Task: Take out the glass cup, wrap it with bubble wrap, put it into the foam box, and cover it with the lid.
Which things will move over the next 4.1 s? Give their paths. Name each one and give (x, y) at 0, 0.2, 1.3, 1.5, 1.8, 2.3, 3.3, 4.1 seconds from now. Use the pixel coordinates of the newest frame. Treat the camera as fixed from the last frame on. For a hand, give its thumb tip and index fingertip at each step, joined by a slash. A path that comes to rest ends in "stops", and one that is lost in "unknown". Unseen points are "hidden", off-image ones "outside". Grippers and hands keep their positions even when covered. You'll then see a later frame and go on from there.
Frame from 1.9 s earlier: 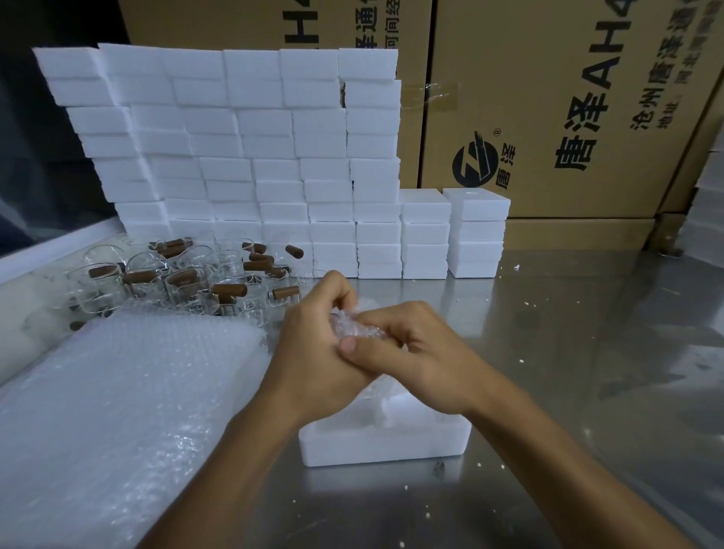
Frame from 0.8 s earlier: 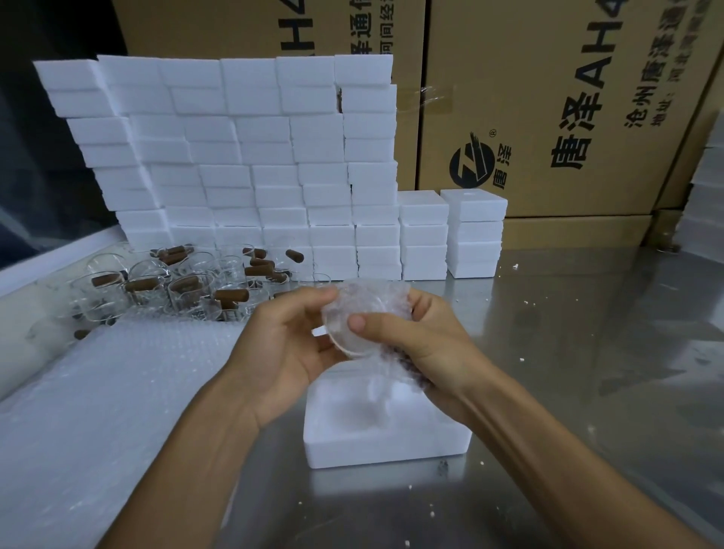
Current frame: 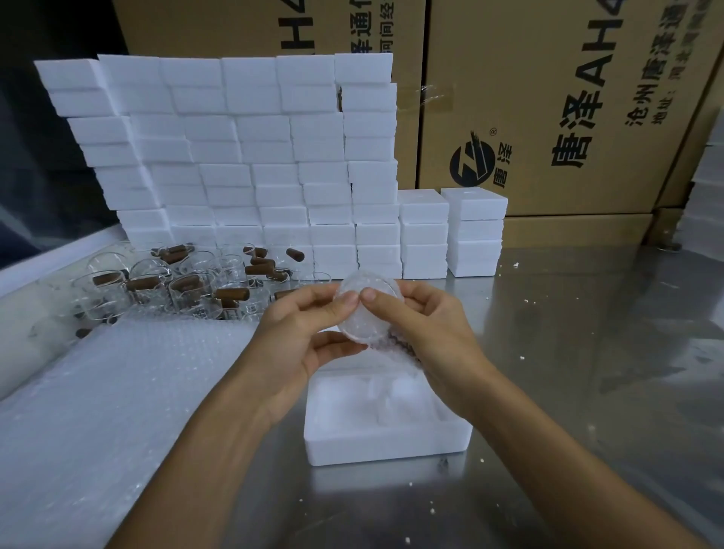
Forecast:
bubble-wrapped glass cup: (372, 310) (378, 315) (375, 307) (361, 341) (363, 369) (358, 385) (365, 371) (362, 368)
left hand: (356, 299)/(363, 293) (364, 326)/(362, 290) (366, 349)/(357, 277) (376, 341)/(338, 316) (353, 392)/(325, 373) (333, 419)/(319, 402) (364, 389)/(345, 366) (313, 311)/(317, 317)
right hand: (363, 296)/(371, 288) (357, 329)/(369, 306) (381, 346)/(384, 291) (370, 377)/(368, 315) (390, 363)/(367, 336) (388, 376)/(376, 364) (401, 377)/(400, 364) (408, 322)/(420, 306)

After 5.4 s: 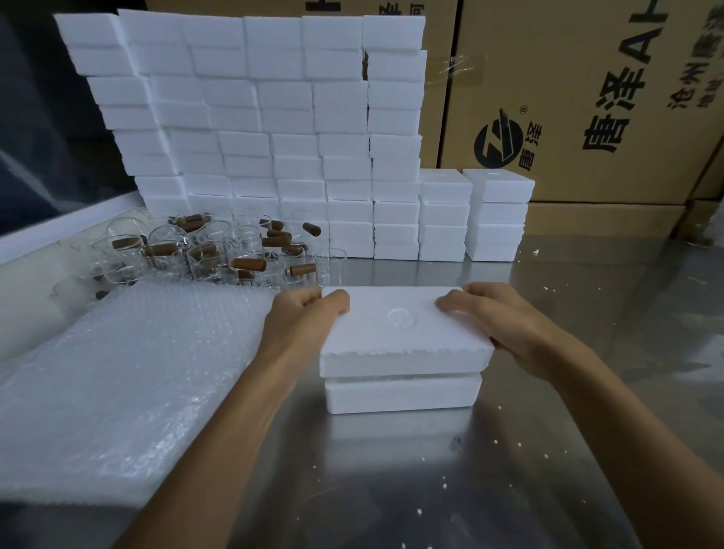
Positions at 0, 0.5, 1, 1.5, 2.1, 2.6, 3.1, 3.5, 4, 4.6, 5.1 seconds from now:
white foam box base: (403, 393) (403, 393) (404, 394) (399, 389) (396, 389) (396, 390) (397, 393) (400, 394) (401, 387) (403, 363) (455, 323)
white foam box lid: (404, 331) (408, 337) (406, 338) (397, 335) (397, 336) (397, 336) (400, 341) (403, 343) (404, 335) (402, 316) (454, 278)
left hand: (346, 302)/(336, 319) (357, 306)/(351, 317) (348, 302)/(340, 311) (341, 318)/(342, 296) (341, 324)/(350, 299) (340, 326)/(343, 301) (327, 320)/(341, 294) (318, 304)/(327, 351) (381, 318)/(337, 309) (386, 318)/(353, 312) (402, 343)/(407, 352)
right hand: (437, 298)/(451, 315) (437, 304)/(445, 315) (421, 308)/(428, 316) (414, 307)/(426, 310) (414, 304)/(427, 312) (411, 306)/(423, 313) (428, 406)/(436, 320) (433, 412)/(444, 320) (428, 408)/(447, 321) (419, 403)/(441, 308) (472, 348)/(489, 283)

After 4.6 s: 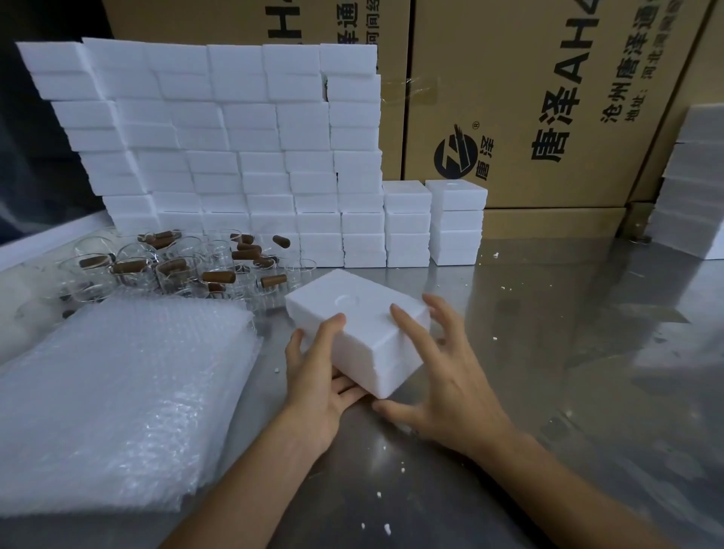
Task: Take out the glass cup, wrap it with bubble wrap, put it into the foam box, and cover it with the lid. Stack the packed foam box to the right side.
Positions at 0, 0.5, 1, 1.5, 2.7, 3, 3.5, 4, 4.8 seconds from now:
white foam box base: (358, 358) (408, 321) (472, 182) (451, 186) (451, 183) (459, 180) stops
white foam box lid: (356, 315) (406, 280) (473, 150) (451, 159) (451, 158) (460, 158) stops
white foam box base: (408, 223) (408, 223) (408, 223) (408, 223) (408, 223) (408, 223) (402, 214) (407, 229) (378, 347)
white foam box lid: (407, 196) (407, 196) (407, 196) (407, 196) (407, 196) (407, 196) (401, 191) (409, 199) (367, 307)
left hand: (347, 320)/(319, 316) (365, 343)/(369, 351) (370, 328)/(374, 336) (378, 327)/(376, 332) (384, 330)/(380, 330) (383, 327)/(379, 330) (382, 329)/(377, 337) (379, 325)/(377, 332) (326, 313)/(311, 311)
right hand: (380, 396)/(395, 307) (430, 344)/(440, 283) (484, 206)/(495, 153) (465, 203)/(470, 154) (469, 189)/(468, 148) (431, 202)/(439, 192) (403, 176)/(406, 205) (417, 193)/(421, 218) (434, 295)/(435, 317)

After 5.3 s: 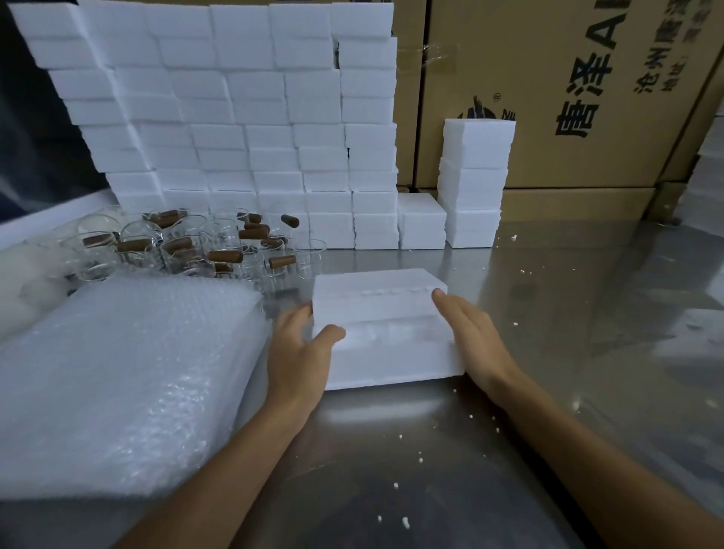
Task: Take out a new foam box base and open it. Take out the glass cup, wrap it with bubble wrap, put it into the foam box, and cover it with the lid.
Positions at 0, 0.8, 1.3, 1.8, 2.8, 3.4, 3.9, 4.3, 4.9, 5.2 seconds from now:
white foam box base: (391, 353) (391, 367) (386, 366) stops
glass cup with wooden handle: (276, 214) (276, 214) (276, 214) (276, 214) (284, 214) (343, 212) (367, 227) (372, 254) (388, 244) (405, 226)
bubble wrap sheet: hidden hidden hidden hidden hidden hidden hidden (163, 336) (180, 343) (208, 321)
left hand: (340, 322)/(336, 306) (329, 311)/(307, 350) (324, 313)/(333, 300) (319, 317)/(332, 306) (321, 311)/(333, 303) (315, 299)/(329, 298) (391, 263)/(359, 183) (381, 288)/(372, 214) (226, 306)/(190, 309) (210, 256)/(211, 262)
right hand: (435, 291)/(416, 304) (428, 305)/(462, 331) (424, 305)/(442, 324) (316, 277)/(321, 260) (299, 211)/(304, 215) (391, 197)/(390, 209) (425, 201)/(426, 219) (372, 295)/(377, 239) (387, 286)/(414, 252) (392, 271)/(430, 251)

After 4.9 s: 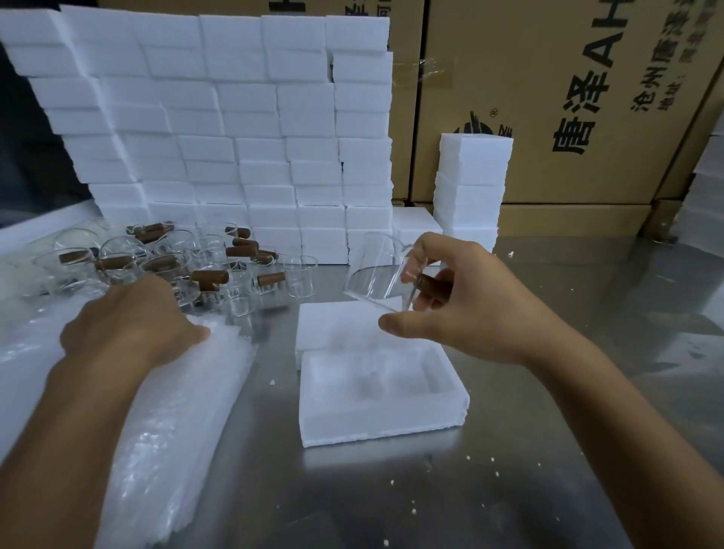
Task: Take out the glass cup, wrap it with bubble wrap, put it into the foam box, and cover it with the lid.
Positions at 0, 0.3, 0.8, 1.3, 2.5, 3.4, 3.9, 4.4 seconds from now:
glass cup with wooden handle: (380, 272) (398, 254) (439, 230) (449, 242) (435, 249) (374, 326) (382, 330) (391, 319)
bubble wrap sheet: (153, 379) (182, 357) (288, 311) (301, 335) (340, 305) (340, 316) (357, 323) (361, 333)
left hand: (207, 332)/(168, 336) (191, 280)/(191, 287) (307, 273)/(341, 277) (312, 283)/(314, 288) (316, 328)/(318, 311) (341, 324)/(331, 323) (314, 285)/(328, 284) (348, 290)/(337, 296)
right hand: (378, 320)/(407, 283) (384, 305)/(424, 283) (410, 260)/(444, 260) (409, 251)/(437, 266) (392, 260)/(420, 275) (350, 343)/(385, 354) (351, 320)/(371, 349) (384, 292)/(370, 314)

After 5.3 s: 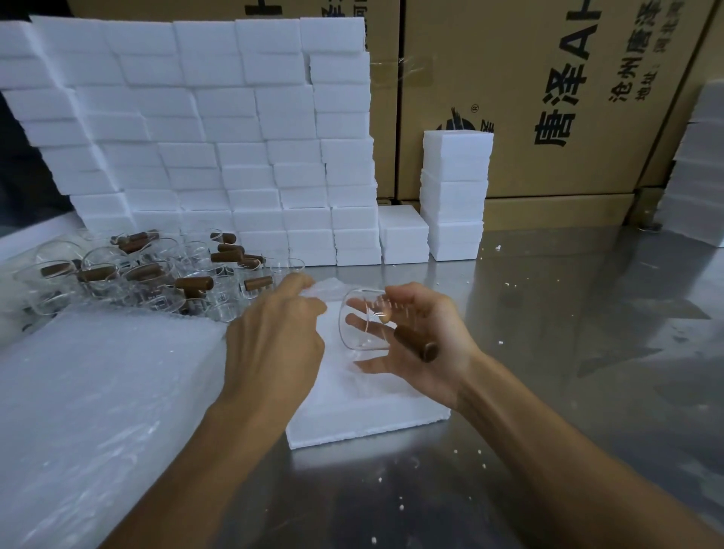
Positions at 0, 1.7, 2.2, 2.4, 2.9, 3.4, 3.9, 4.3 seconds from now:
glass cup with wooden handle: (371, 319) (348, 308) (337, 302) (333, 302) (286, 313) (327, 310) (333, 316) (325, 303)
bubble wrap sheet: (334, 340) (373, 317) (375, 320) (376, 321) (345, 273) (355, 260) (363, 245) (339, 239)
left hand: (297, 323)/(323, 306) (326, 296)/(309, 275) (345, 318)/(320, 268) (346, 314)/(324, 273) (300, 270)/(309, 265) (337, 283)/(336, 276) (352, 310)/(351, 288) (326, 273)/(342, 270)

